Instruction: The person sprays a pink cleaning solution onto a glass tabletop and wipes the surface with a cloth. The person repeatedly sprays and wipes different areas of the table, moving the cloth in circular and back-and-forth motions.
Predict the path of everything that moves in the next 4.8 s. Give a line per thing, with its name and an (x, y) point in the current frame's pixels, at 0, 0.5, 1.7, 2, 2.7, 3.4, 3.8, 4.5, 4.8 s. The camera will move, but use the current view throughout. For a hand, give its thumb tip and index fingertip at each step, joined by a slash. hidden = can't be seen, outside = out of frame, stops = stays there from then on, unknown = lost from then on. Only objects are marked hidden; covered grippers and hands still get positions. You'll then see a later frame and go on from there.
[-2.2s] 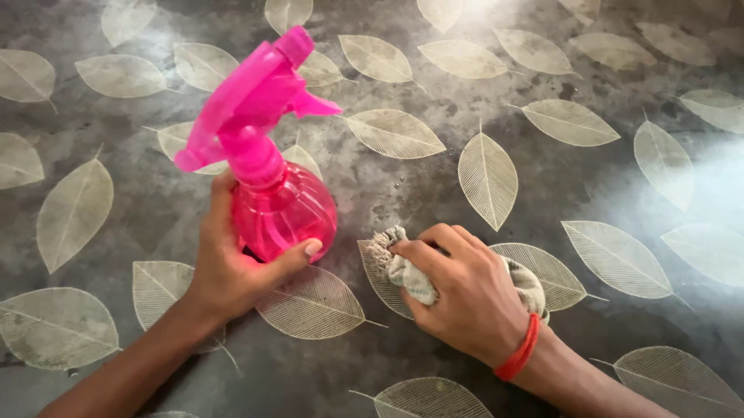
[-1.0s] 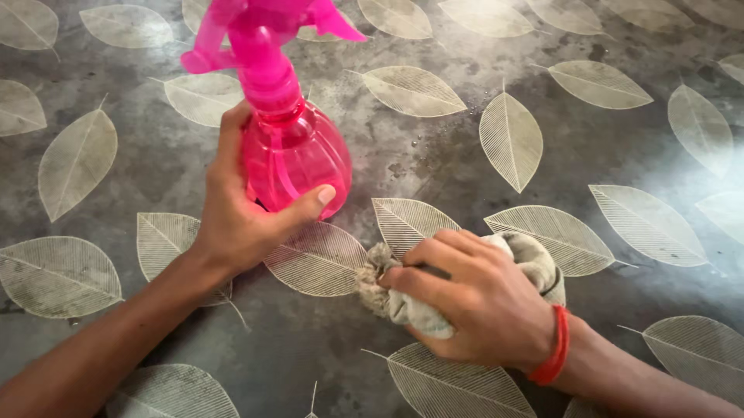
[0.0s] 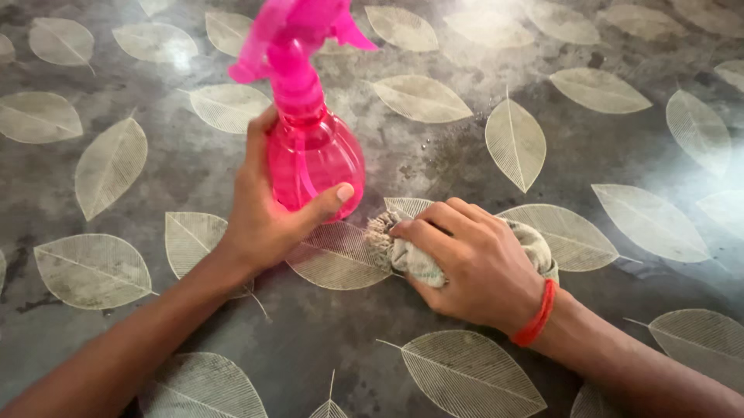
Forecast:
crumpled grey-white cloth: (456, 250) (455, 225) (592, 116) (540, 121) (501, 118) (637, 106) (503, 111) (440, 169) (444, 152)
right hand: (411, 275)/(399, 235) (404, 234)/(404, 204) (540, 87)/(560, 76) (486, 106)/(499, 91) (465, 112)/(462, 85) (596, 78)/(621, 75) (462, 112)/(460, 91) (412, 184)/(396, 160) (404, 161)/(393, 136)

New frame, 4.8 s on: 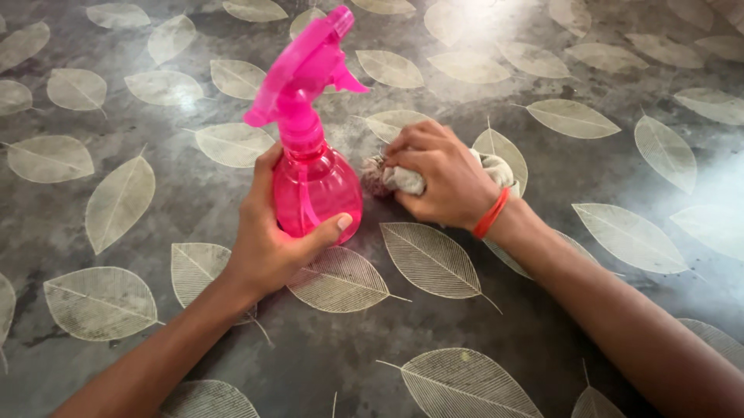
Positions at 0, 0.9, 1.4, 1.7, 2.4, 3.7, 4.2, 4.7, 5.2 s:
crumpled grey-white cloth: (436, 176) (461, 278) (474, 257) (519, 297) (500, 295) (488, 291) (474, 282) (478, 291) (500, 290)
right hand: (399, 185)/(388, 163) (429, 330)/(404, 307) (453, 297)/(424, 270) (491, 360)/(458, 348) (493, 342)/(453, 340) (490, 335)/(440, 338) (457, 317)/(414, 309) (452, 337)/(417, 329) (470, 355)/(448, 321)

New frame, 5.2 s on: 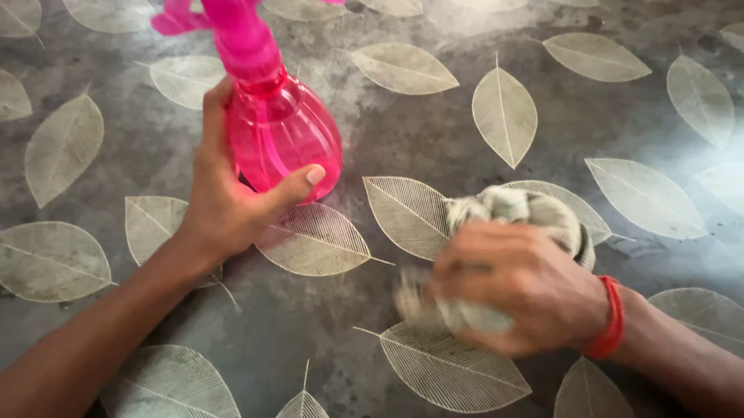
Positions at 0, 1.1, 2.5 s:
crumpled grey-white cloth: (494, 258) (487, 235) (485, 264)
right hand: (458, 328)/(435, 293) (437, 280)/(412, 248) (456, 333)/(414, 306)

